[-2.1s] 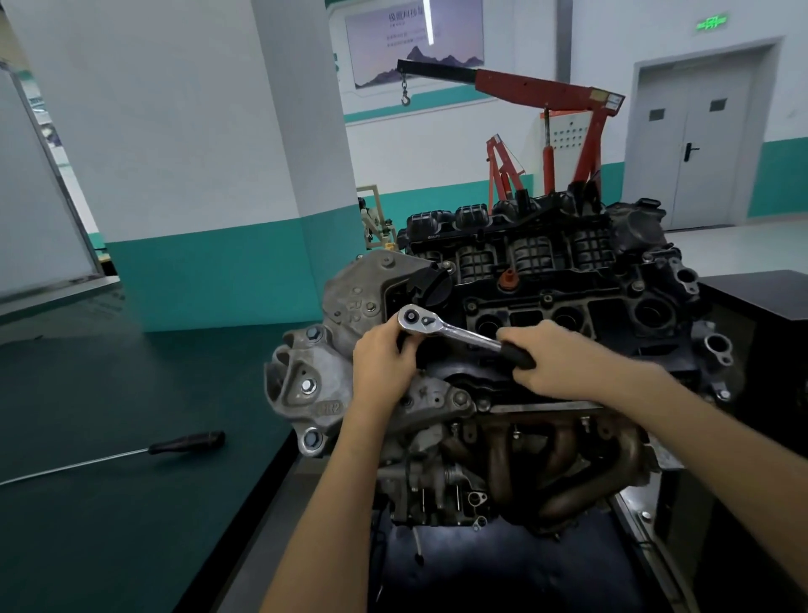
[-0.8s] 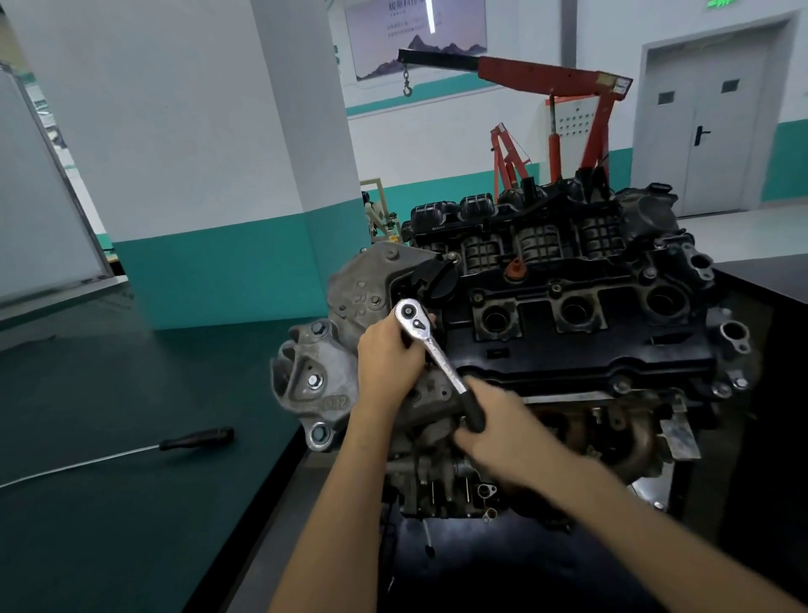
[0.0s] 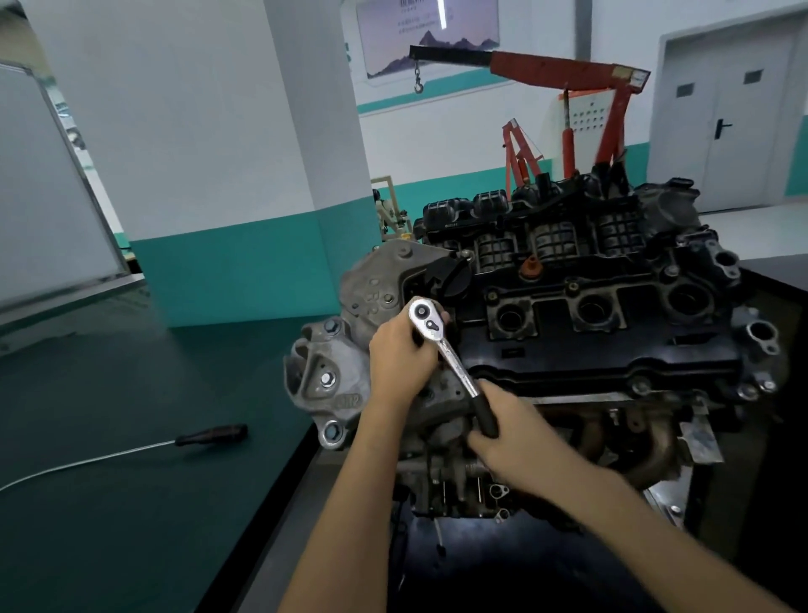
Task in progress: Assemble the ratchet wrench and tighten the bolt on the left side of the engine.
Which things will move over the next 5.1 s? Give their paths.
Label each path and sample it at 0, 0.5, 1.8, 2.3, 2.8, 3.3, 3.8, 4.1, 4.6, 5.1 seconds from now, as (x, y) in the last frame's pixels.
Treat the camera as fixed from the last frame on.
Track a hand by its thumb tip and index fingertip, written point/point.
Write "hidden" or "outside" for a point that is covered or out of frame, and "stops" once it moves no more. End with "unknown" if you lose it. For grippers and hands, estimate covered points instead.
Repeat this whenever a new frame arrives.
chrome ratchet wrench with black grip: (456, 365) (452, 362) (486, 321) (440, 369) (466, 354) (482, 328) (436, 372) (488, 330) (435, 371) (478, 343)
left hand: (438, 322)/(443, 317) (431, 321)/(428, 326) (433, 319)/(436, 318) (437, 322)/(439, 325) (427, 321)/(430, 326) (439, 314)/(441, 305) (439, 320)/(437, 326) (443, 319)/(448, 312) (438, 321)/(433, 330) (429, 326)/(429, 333)
right hand: (470, 431)/(458, 412) (463, 433)/(458, 412) (534, 340)/(518, 319) (443, 436)/(434, 415) (490, 419)/(492, 403) (527, 370)/(510, 341) (427, 439)/(428, 403) (535, 371)/(515, 347) (426, 437)/(422, 408) (521, 384)/(513, 362)

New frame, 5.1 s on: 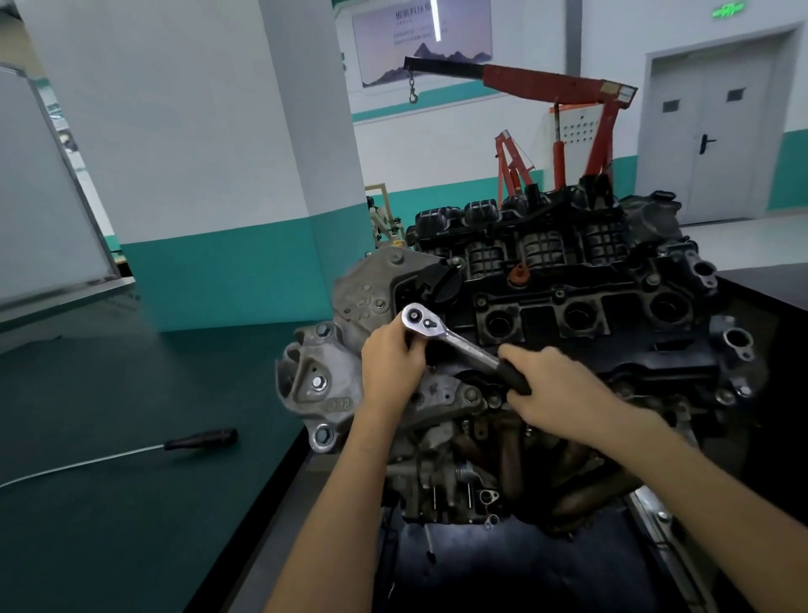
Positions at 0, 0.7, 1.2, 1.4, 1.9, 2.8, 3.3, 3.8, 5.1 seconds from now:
chrome ratchet wrench with black grip: (465, 346) (468, 327) (436, 371) (474, 332) (421, 375) (429, 375) (468, 344) (456, 357) (435, 369)
left hand: (417, 330)/(417, 337) (418, 324)/(423, 327) (422, 329)/(434, 329) (428, 320)/(428, 312) (416, 332)/(420, 338) (429, 322)/(432, 329) (415, 323)/(418, 320) (423, 327)/(435, 317) (419, 323)/(418, 326)
right hand: (506, 387)/(498, 365) (517, 351)/(505, 340) (442, 442)/(429, 411) (520, 373)/(504, 359) (410, 441)/(405, 415) (428, 444)/(419, 423) (504, 392)/(503, 378) (481, 421)/(468, 403) (437, 441)/(435, 420)

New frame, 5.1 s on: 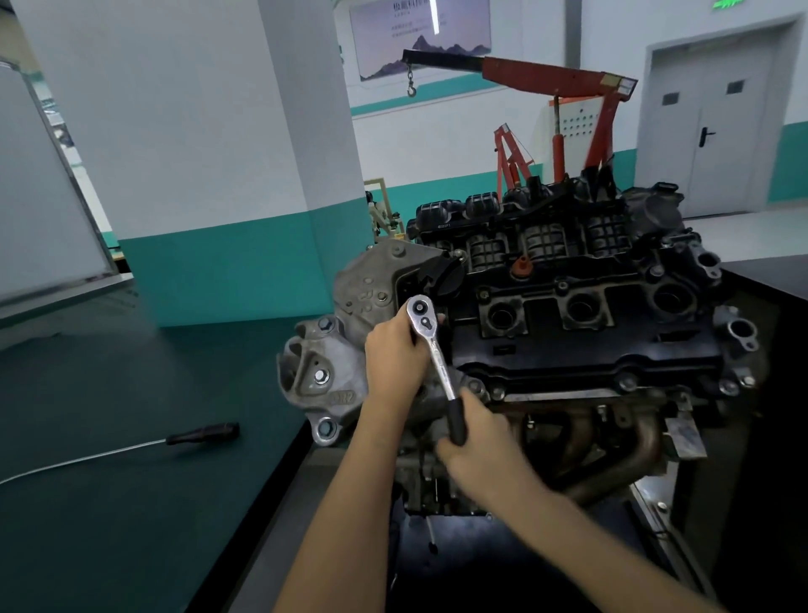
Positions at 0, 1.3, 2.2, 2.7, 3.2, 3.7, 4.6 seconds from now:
chrome ratchet wrench with black grip: (439, 367) (471, 306) (474, 314) (449, 357) (442, 362) (469, 324) (478, 319)
right hand: (442, 438)/(440, 417) (506, 312)/(515, 310) (512, 325)/(500, 315) (469, 416)/(457, 405) (448, 423)/(445, 409) (515, 352)/(498, 342) (522, 340)/(505, 324)

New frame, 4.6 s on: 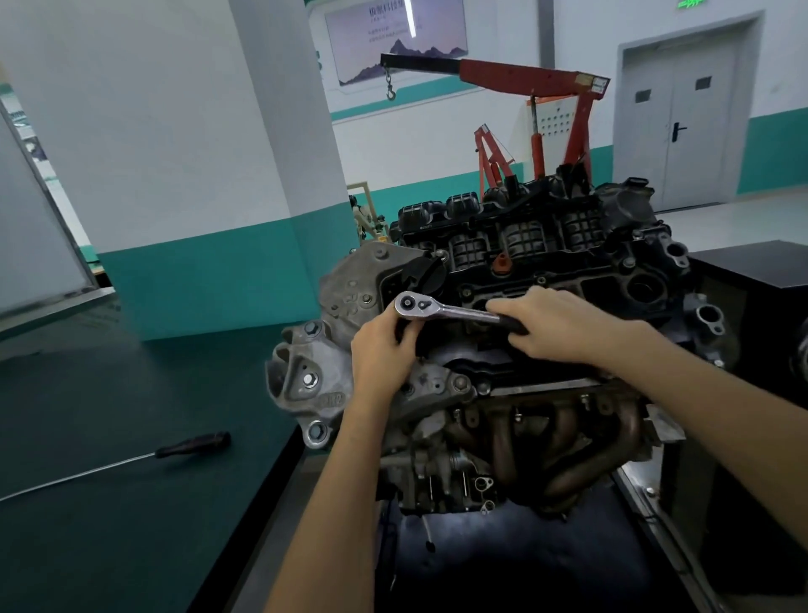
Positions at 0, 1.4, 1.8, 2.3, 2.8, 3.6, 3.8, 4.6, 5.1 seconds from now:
chrome ratchet wrench with black grip: (461, 313) (432, 353) (451, 332) (453, 332) (430, 359) (420, 365) (430, 359) (433, 357) (435, 353)
left hand: (416, 313)/(410, 321) (413, 319)/(424, 311) (400, 324)/(401, 331) (412, 319)/(421, 313) (404, 321)/(402, 332) (406, 321)/(406, 326) (413, 325)/(421, 313) (415, 319)/(418, 321) (400, 323)/(404, 326)
right hand: (504, 332)/(487, 318) (449, 411)/(432, 389) (490, 365)/(487, 350) (489, 373)/(480, 367) (435, 423)/(433, 409) (419, 427)/(415, 405) (443, 421)/(429, 396) (450, 417)/(436, 398) (449, 413)/(451, 398)

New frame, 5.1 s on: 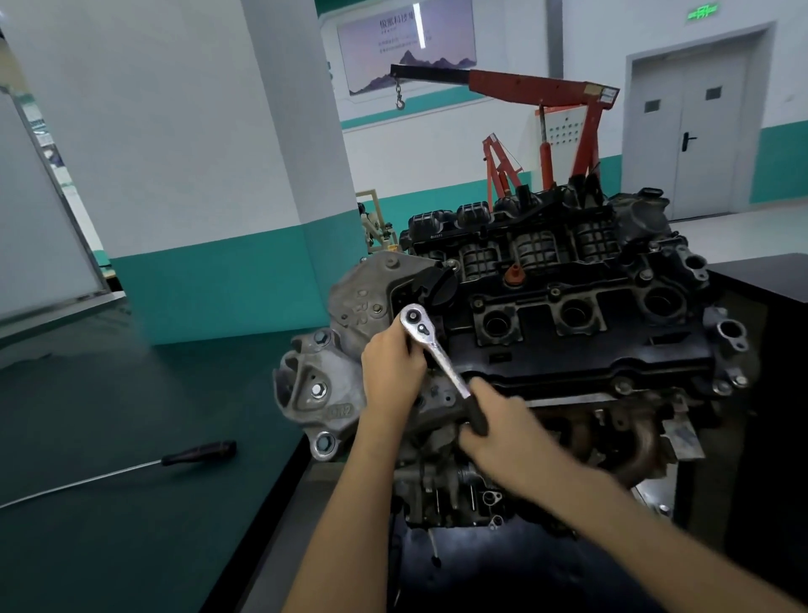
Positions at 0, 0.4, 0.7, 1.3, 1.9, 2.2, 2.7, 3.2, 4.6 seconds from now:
chrome ratchet wrench with black grip: (447, 367) (449, 367) (466, 338) (473, 327) (453, 365) (468, 340) (456, 363) (433, 378) (466, 346)
left hand: (411, 335)/(415, 338) (424, 335)/(438, 326) (418, 332)/(418, 341) (425, 329)/(429, 326) (425, 334)/(431, 323) (417, 329)/(416, 331) (426, 333)/(430, 329) (421, 330)/(416, 342) (415, 331)/(415, 334)
right hand: (461, 429)/(465, 414) (469, 430)/(453, 404) (514, 366)/(504, 347) (521, 343)/(497, 322) (476, 427)/(460, 401) (513, 369)/(503, 349) (480, 422)/(468, 394) (428, 442)/(429, 422) (505, 384)/(497, 368)

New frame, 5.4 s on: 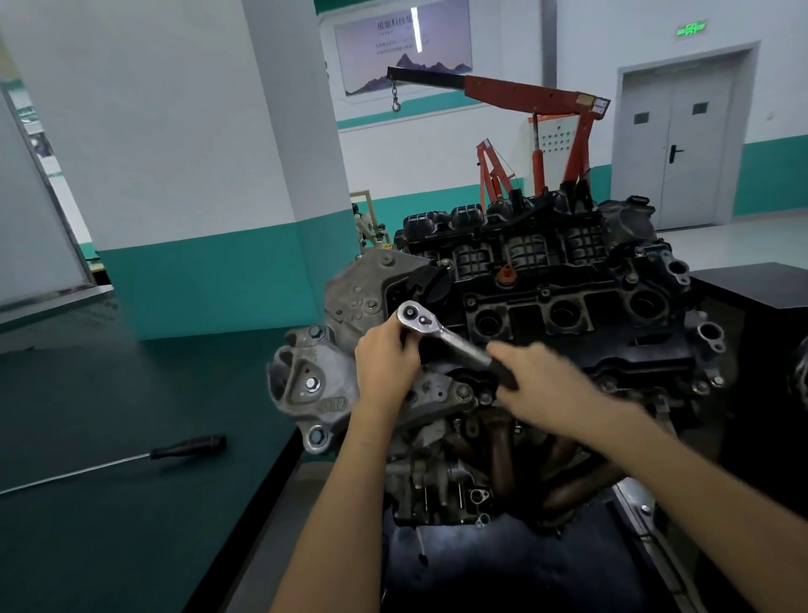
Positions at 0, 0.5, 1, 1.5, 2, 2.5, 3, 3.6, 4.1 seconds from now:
chrome ratchet wrench with black grip: (457, 343) (455, 333) (418, 372) (456, 339) (456, 340) (418, 371) (456, 324) (453, 342) (420, 371)
left hand: (408, 327)/(408, 336) (419, 323)/(427, 321) (417, 322)/(426, 332) (406, 327)/(408, 336) (417, 327)/(429, 317) (410, 329)/(419, 333) (414, 326)/(421, 331) (422, 324)/(435, 315) (414, 329)/(412, 336)
right hand: (495, 383)/(491, 370) (499, 370)/(481, 354) (419, 436)/(413, 409) (497, 378)/(490, 362) (495, 384)/(481, 367) (410, 433)/(411, 406) (507, 339)/(488, 314) (489, 388)/(475, 362) (417, 432)/(418, 409)

